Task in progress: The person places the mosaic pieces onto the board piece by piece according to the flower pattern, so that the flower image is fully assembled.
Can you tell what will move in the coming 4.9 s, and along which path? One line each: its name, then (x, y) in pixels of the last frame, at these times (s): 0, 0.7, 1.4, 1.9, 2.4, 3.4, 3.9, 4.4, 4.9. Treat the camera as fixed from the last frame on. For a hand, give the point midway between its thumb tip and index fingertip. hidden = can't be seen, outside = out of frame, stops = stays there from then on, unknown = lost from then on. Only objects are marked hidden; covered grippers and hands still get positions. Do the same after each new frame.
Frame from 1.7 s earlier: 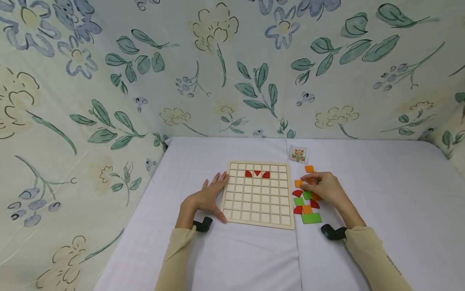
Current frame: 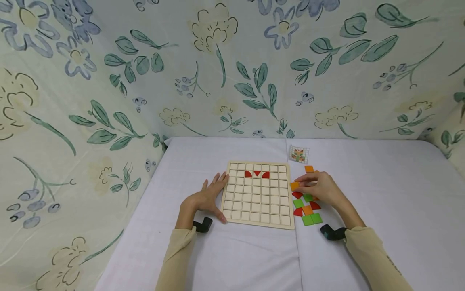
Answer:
orange square tile: (295, 185) (295, 186) (274, 182) (268, 182) stops
right hand: (301, 186) (301, 187) (279, 182) (274, 183) (273, 183) (295, 176) (316, 175) (313, 179) (308, 182)

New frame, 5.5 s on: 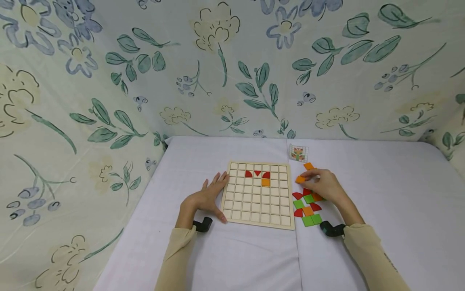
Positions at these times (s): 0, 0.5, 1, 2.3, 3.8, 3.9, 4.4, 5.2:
orange square tile: (301, 179) (300, 179) (292, 178) (260, 181) stops
right hand: (306, 181) (306, 181) (297, 181) (264, 182) (281, 178) (288, 177) (316, 171) (318, 175)

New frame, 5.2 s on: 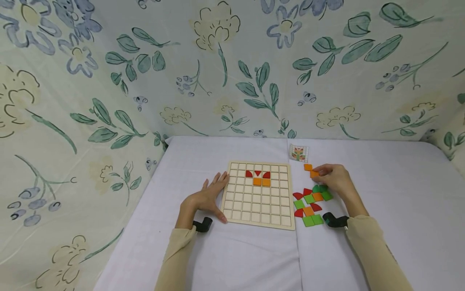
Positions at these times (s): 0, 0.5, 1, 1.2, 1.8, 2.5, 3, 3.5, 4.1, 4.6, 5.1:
orange square tile: (314, 174) (312, 179) (313, 179) (312, 180) (309, 180) (306, 180) (304, 178) (282, 177) (255, 180) (252, 183) (252, 182)
right hand: (318, 175) (316, 178) (315, 180) (314, 180) (311, 181) (308, 181) (308, 179) (286, 178) (258, 182) stops

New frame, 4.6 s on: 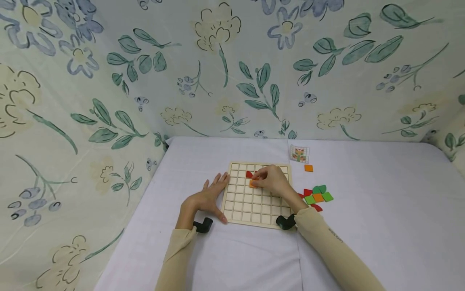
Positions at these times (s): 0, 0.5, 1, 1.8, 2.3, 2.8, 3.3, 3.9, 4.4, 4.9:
right hand: (255, 182) (256, 185) (254, 183) (253, 183) (256, 181) (282, 180) (302, 181) (316, 175) (316, 169) (314, 170)

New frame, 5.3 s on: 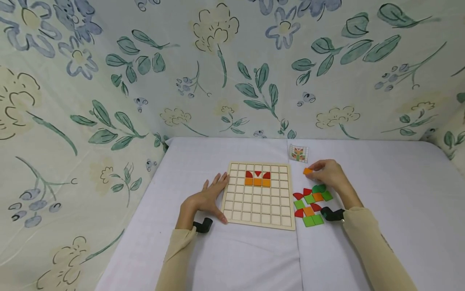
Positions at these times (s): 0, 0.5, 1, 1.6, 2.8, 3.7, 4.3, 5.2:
orange square tile: (307, 171) (309, 173) (308, 175) (298, 175) (259, 190) stops
right hand: (313, 173) (313, 174) (312, 176) (301, 177) (263, 191) (263, 191) (262, 191) (297, 184)

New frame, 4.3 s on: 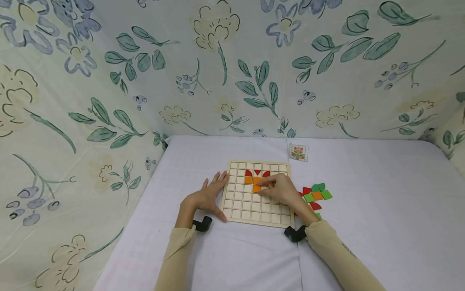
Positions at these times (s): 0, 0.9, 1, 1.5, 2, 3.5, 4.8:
right hand: (262, 190) (297, 182) (301, 182) (315, 181) (323, 183) (323, 185) (321, 181)

